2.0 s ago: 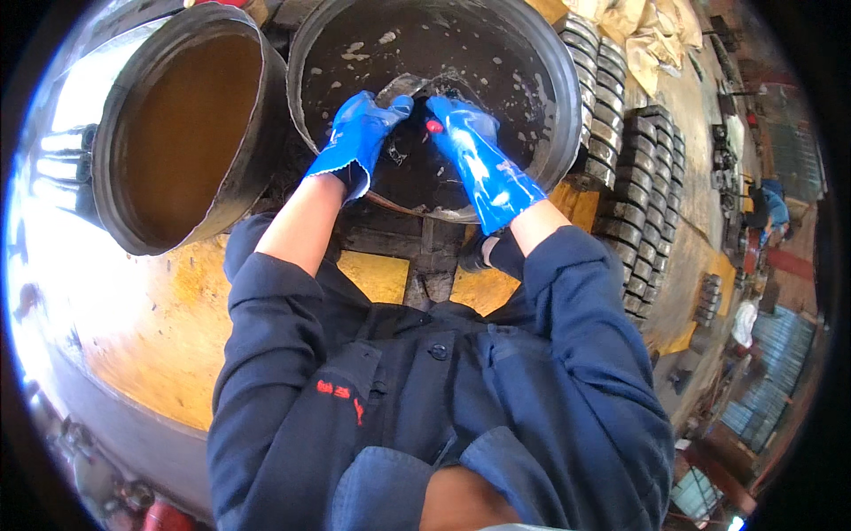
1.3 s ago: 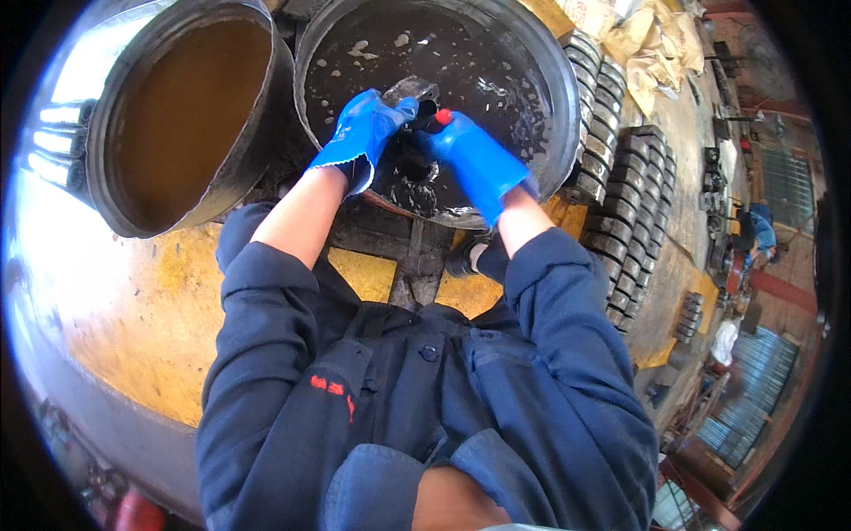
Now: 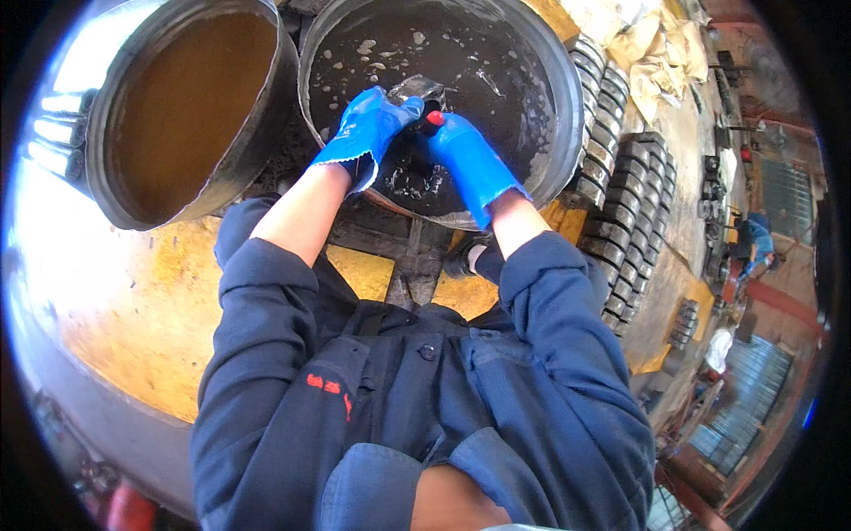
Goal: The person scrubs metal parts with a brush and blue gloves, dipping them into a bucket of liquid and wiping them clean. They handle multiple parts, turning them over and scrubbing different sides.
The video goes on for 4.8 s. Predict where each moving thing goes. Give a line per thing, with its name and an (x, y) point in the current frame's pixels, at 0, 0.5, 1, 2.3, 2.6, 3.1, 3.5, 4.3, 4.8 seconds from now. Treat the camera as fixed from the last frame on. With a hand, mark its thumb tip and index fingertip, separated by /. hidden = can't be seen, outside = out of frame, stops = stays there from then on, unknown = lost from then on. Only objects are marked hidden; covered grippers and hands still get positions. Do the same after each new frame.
dark metal block with round bore: (419, 98) (425, 100) (431, 100) (425, 102) (429, 101) (445, 104) (441, 123) stops
black brush with red tip: (428, 123) (444, 122) (455, 122) (504, 126) (485, 144) (511, 146) (508, 142) (509, 125) (484, 138)
left hand: (419, 103)/(384, 100) (431, 101)/(395, 100) (429, 101)/(398, 100) (430, 101)/(396, 98) (435, 121)/(404, 101) (430, 130)/(410, 97) (404, 137)/(417, 95) (417, 141)/(426, 90) (397, 45)/(432, 58)
right hand: (411, 136)/(421, 132) (442, 121)/(448, 115) (431, 133)/(430, 123) (504, 119)/(492, 122) (485, 130)/(471, 138) (512, 138)/(501, 138) (516, 133)/(506, 130) (507, 115)/(495, 114) (467, 135)/(466, 129)

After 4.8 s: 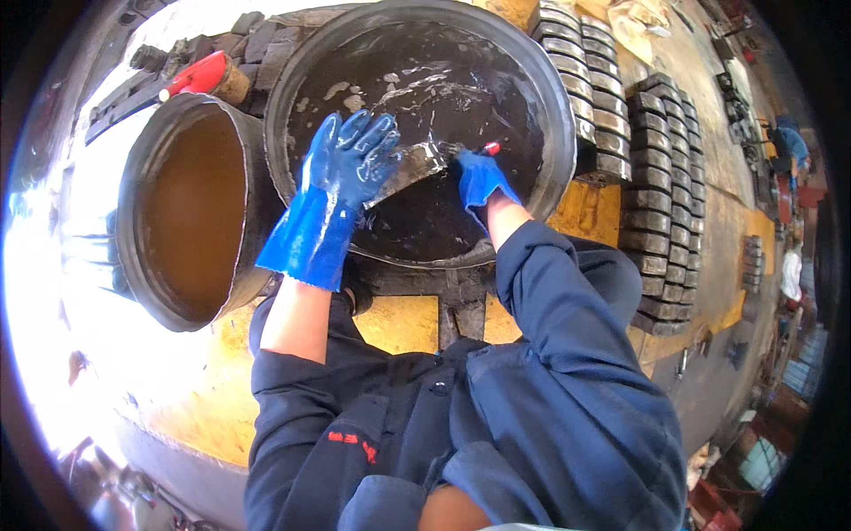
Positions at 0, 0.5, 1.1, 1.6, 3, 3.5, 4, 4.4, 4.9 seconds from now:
dark metal block with round bore: (410, 167) (405, 167) (413, 156) (386, 176) (421, 168) (417, 173) (421, 175) (428, 159) (393, 169)
black brush with red tip: (468, 155) (433, 121) (440, 103) (415, 119) (449, 136) (450, 122) (437, 143) (493, 143) (426, 135)
left hand: (329, 117)/(369, 111) (333, 112)/(369, 115) (355, 113)/(392, 120) (400, 174)/(414, 184) (445, 184)/(443, 185) (433, 210)/(409, 183) (441, 199)/(428, 184) (448, 177)/(444, 169) (398, 174)/(391, 169)
right hand: (449, 160)/(448, 153) (439, 124)/(434, 124) (429, 115)/(425, 119) (412, 128)/(413, 135) (435, 138)/(431, 144) (446, 117)/(429, 121) (430, 149)/(431, 152) (485, 139)/(475, 140) (406, 149)/(400, 148)

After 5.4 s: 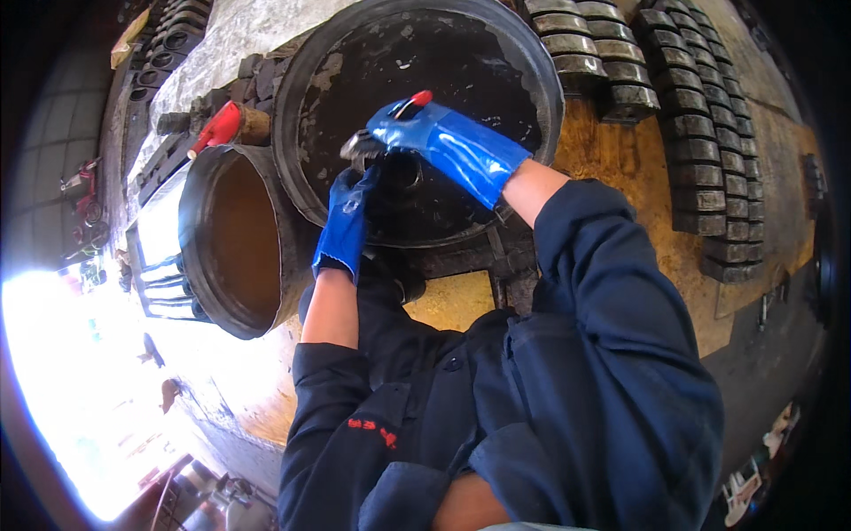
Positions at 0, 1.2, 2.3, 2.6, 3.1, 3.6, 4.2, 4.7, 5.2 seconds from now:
black brush with red tip: (392, 121) (442, 189) (449, 178) (415, 127) (463, 158) (437, 117) (431, 147) (415, 168) (405, 169)
left hand: (377, 166)/(372, 177) (351, 194)/(352, 158) (350, 187)/(350, 162) (353, 189)/(352, 161) (363, 164)/(361, 162) (356, 170)/(351, 167) (365, 179)/(353, 161) (355, 160)/(359, 170) (355, 157)/(360, 167)
right hand: (372, 128)/(380, 138) (441, 199)/(432, 192) (449, 186)/(444, 178) (402, 121)/(402, 127) (439, 162)/(447, 168) (421, 118)/(424, 122) (415, 138)/(415, 147) (403, 174)/(389, 157) (399, 171)/(389, 160)

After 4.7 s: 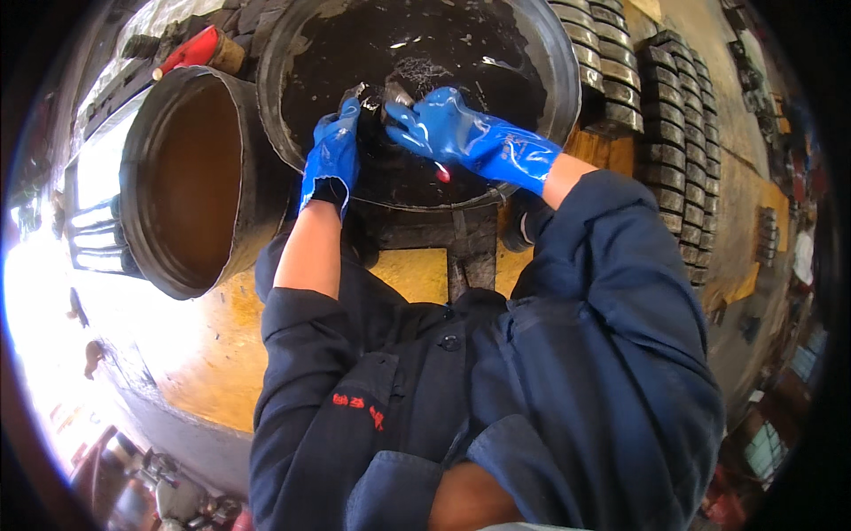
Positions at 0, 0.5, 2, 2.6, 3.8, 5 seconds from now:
black brush with red tip: (416, 127) (409, 125) (453, 87) (448, 145) (393, 126) (453, 86)
left hand: (353, 104)/(345, 118) (354, 101)/(349, 115) (350, 104)/(341, 117) (352, 102)/(342, 114) (338, 102)/(364, 111) (377, 92)/(356, 92)
right hand: (402, 131)/(390, 109) (402, 125)/(394, 112) (430, 87)/(432, 88) (432, 138)/(440, 142) (376, 121)/(374, 110) (444, 84)/(450, 92)

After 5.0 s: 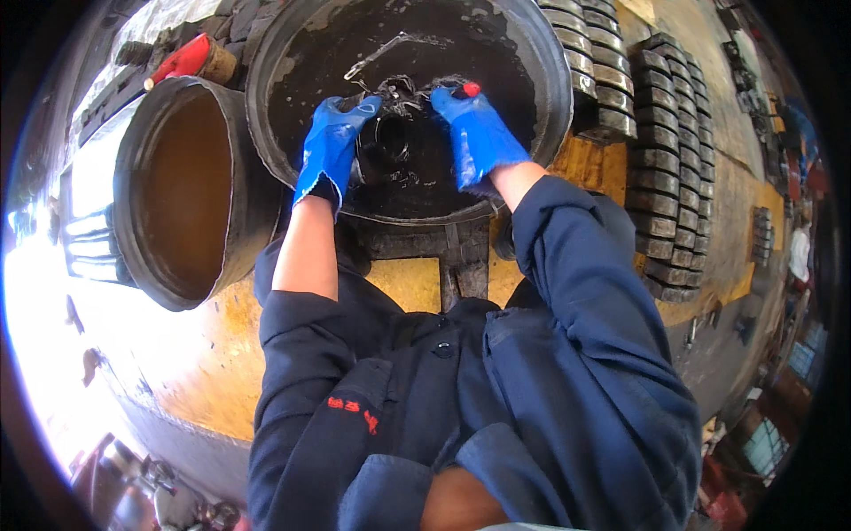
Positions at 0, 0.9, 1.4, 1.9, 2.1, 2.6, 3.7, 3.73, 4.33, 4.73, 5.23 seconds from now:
dark metal block with round bore: (382, 130) (437, 116) (431, 110) (383, 144) (410, 133) (395, 142) (388, 126) (388, 125) (378, 124) (371, 129) (367, 131)
black brush with red tip: (447, 94) (463, 117) (494, 113) (433, 134) (475, 107) (470, 107) (467, 91) (468, 94) (449, 107) (437, 114) (435, 107)
left hand: (370, 101)/(349, 100) (458, 123)/(420, 101) (435, 139)/(408, 89) (401, 175)/(383, 121) (385, 180)/(378, 127) (356, 200)/(356, 144) (386, 165)/(361, 131) (382, 167)/(355, 132) (380, 161)/(364, 125) (372, 163)/(357, 124) (375, 165)/(356, 128)
right hand: (438, 93)/(444, 100) (448, 109)/(434, 127) (482, 105)/(475, 111) (425, 130)/(418, 125) (449, 104)/(442, 105) (446, 108)/(442, 110) (447, 93)/(441, 96) (453, 94)/(447, 101) (428, 106)/(421, 108) (442, 100)/(433, 93) (431, 104)/(429, 110)

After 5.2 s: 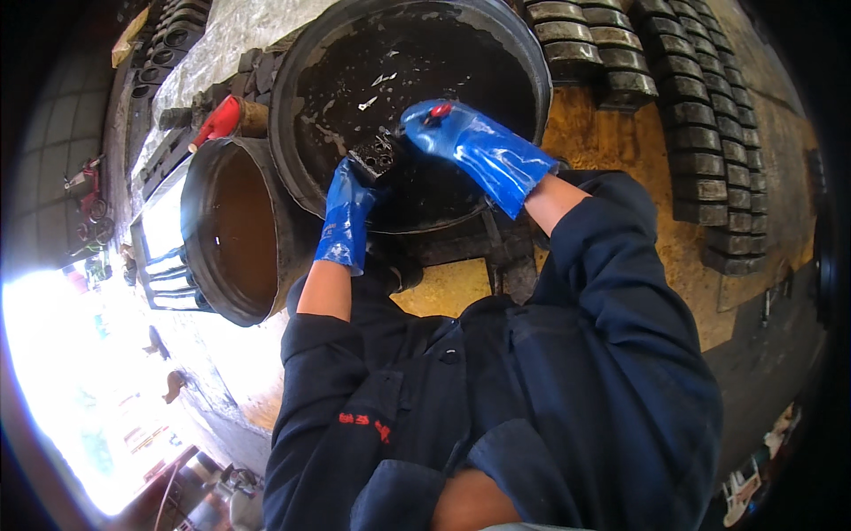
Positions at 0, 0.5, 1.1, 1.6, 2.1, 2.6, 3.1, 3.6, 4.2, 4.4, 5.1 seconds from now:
dark metal block with round bore: (380, 154) (389, 145) (378, 156) (376, 156) (380, 154) (390, 149) (381, 151) (393, 147) (381, 151) (377, 153) (396, 146)
black brush with red tip: (425, 119) (435, 117) (411, 119) (406, 112) (402, 127) (443, 97) (410, 104) (453, 95) (406, 95) (403, 105) (463, 98)
left hand: (393, 182)/(372, 153) (393, 182)/(375, 151) (399, 180)/(382, 153) (400, 174)/(384, 150) (403, 177)/(387, 148) (392, 183)/(373, 156) (395, 184)/(383, 154) (394, 179)/(381, 148) (395, 184)/(380, 154) (402, 175)/(392, 154) (398, 183)/(379, 148)
right hand: (420, 119)/(423, 124) (428, 115)/(431, 111) (398, 125)/(409, 133) (392, 120)/(400, 125) (400, 126)/(408, 120) (421, 108)/(429, 116) (389, 121)/(401, 131) (439, 97)/(447, 102) (384, 103)/(388, 119) (392, 114)/(403, 127) (453, 108)/(456, 111)

